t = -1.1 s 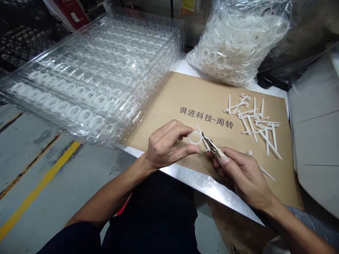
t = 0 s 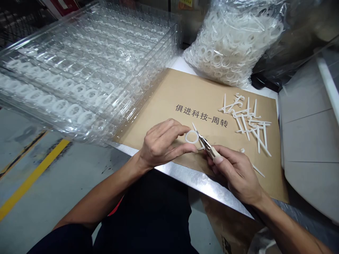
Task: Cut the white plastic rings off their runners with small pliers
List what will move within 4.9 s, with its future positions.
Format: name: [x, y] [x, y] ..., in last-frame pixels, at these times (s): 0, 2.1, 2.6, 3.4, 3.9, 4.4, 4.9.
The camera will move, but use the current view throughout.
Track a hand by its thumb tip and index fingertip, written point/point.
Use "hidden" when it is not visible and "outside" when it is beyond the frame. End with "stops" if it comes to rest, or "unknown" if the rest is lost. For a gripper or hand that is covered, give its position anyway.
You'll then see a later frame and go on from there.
small cream-handled cutting pliers: [211, 151] [213, 151] [213, 144] [214, 152] [215, 143] [223, 140] [209, 154]
white plastic runner: [198, 136] [200, 134] [197, 101] stops
white plastic runner: hidden hidden hidden hidden hidden outside [204, 127]
white plastic ring: hidden hidden hidden hidden hidden outside [219, 120]
left hand: [199, 147]/[191, 134] outside/[18, 10] [266, 37]/[257, 33] [337, 134]/[336, 136] outside unknown
right hand: [212, 153]/[205, 161] [210, 156]/[203, 157] [211, 154]/[207, 142] [207, 156]/[211, 142] [206, 150]/[213, 138] [218, 148]/[217, 143] [215, 162]/[203, 164]

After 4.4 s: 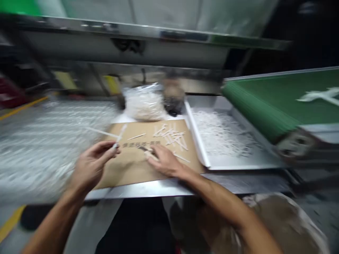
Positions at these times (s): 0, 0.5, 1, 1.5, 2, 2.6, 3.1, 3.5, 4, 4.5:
small cream-handled cutting pliers: [149, 152] [138, 163] [141, 166] stops
white plastic ring: hidden [118, 159] [117, 161] [121, 162] [123, 162] [125, 162] stops
white plastic runner: [177, 126] [135, 150] [138, 153] [144, 154] [146, 155] stops
white plastic ring: [184, 125] [138, 143] [140, 145] [144, 147] [146, 149] stops
right hand: [146, 158]/[149, 156] [139, 165]/[139, 172] [140, 168]/[140, 170] [138, 168]/[140, 173] [139, 167]/[141, 176] stops

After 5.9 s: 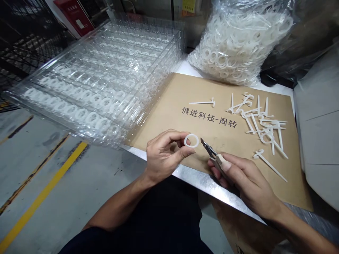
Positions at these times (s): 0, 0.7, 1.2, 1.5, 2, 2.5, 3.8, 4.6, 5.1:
small cream-handled cutting pliers: [216, 157] [217, 160] [217, 160] [217, 160] [217, 159] [217, 157] [217, 145] stops
white plastic ring: [191, 141] [192, 141] [193, 142] [192, 142] [191, 141] [191, 141] [214, 164] [213, 163] [219, 172]
left hand: [192, 148]/[191, 138] [193, 150]/[190, 138] [195, 153]/[191, 138] [194, 151]/[191, 138] [193, 149]/[191, 138] [194, 152]/[190, 138] [221, 180]/[217, 162] [221, 179]/[216, 161] [222, 181]/[220, 170]
right hand: [219, 159]/[213, 174] [219, 161]/[218, 177] [218, 160]/[218, 176] [218, 161]/[221, 179] [218, 161]/[213, 174] [218, 160]/[219, 177] [216, 168]/[216, 167] [216, 167]/[218, 172] [220, 162]/[220, 180]

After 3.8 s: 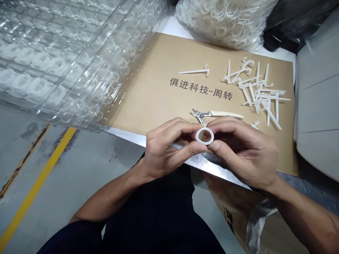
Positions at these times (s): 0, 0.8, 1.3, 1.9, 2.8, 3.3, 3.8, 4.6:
small cream-handled cutting pliers: [211, 117] [211, 117] [211, 117] [211, 117] [211, 117] [211, 117] [205, 126] [215, 138]
white plastic ring: [204, 136] [203, 135] [210, 145] [209, 144] [189, 144] outside outside hidden
left hand: [212, 153]/[208, 133] [212, 152]/[206, 133] [213, 155]/[211, 143] [215, 160]/[213, 142] [196, 161]/[194, 135] outside outside [267, 104]/[267, 98]
right hand: [207, 141]/[206, 139] [207, 140]/[209, 145] [212, 134]/[211, 153] [214, 132]/[219, 156] [222, 131]/[215, 131] unknown

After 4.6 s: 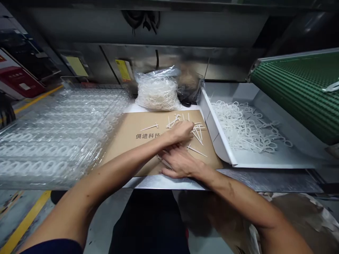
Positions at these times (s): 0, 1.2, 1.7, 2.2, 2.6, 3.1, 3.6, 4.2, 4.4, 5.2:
small cream-handled cutting pliers: [164, 162] [165, 153] [161, 156] [160, 156] [161, 155] [161, 155] [162, 156] [166, 155] [167, 155] [156, 157]
white plastic runner: hidden [150, 135] [157, 141] [161, 142] [164, 142] [166, 142] [168, 143] [175, 134] stops
white plastic ring: hidden [141, 137] [141, 149] [141, 149] [143, 149] [143, 149] [144, 149] [118, 156] [70, 150] hidden
left hand: [191, 134]/[192, 131] [142, 139]/[142, 137] [143, 150]/[142, 144] [144, 151]/[142, 144] [145, 152]/[144, 145] [146, 152]/[144, 145] [147, 152]/[146, 145] [122, 159]/[123, 150] [68, 152]/[73, 141] [71, 104]/[66, 102]
right hand: [160, 171]/[158, 154] [164, 160]/[165, 148] [158, 157]/[156, 161] [159, 157]/[161, 165] [159, 156]/[164, 166] [159, 155]/[160, 165] [160, 155]/[161, 166] [162, 158]/[162, 162] [163, 159]/[163, 161] [155, 164]/[153, 158]

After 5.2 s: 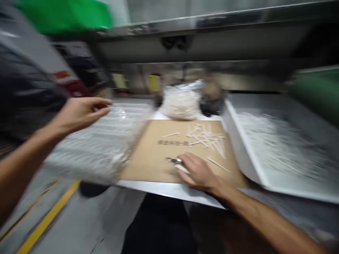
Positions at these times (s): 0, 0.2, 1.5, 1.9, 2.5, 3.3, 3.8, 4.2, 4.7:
white plastic runner with two rings: hidden hidden [166, 156] [168, 151] [171, 153] [172, 152] stops
left hand: [120, 111]/[115, 109] [199, 117]/[195, 112] [157, 158]/[162, 154] [158, 157]/[165, 151] [165, 160]/[165, 153] [167, 161]/[165, 153] [168, 161]/[167, 154] stops
right hand: [179, 170]/[177, 164] [179, 167]/[181, 158] [175, 175]/[177, 162] [176, 174]/[178, 160] [179, 172]/[179, 159] [181, 168]/[176, 169] [181, 166]/[180, 175] stops

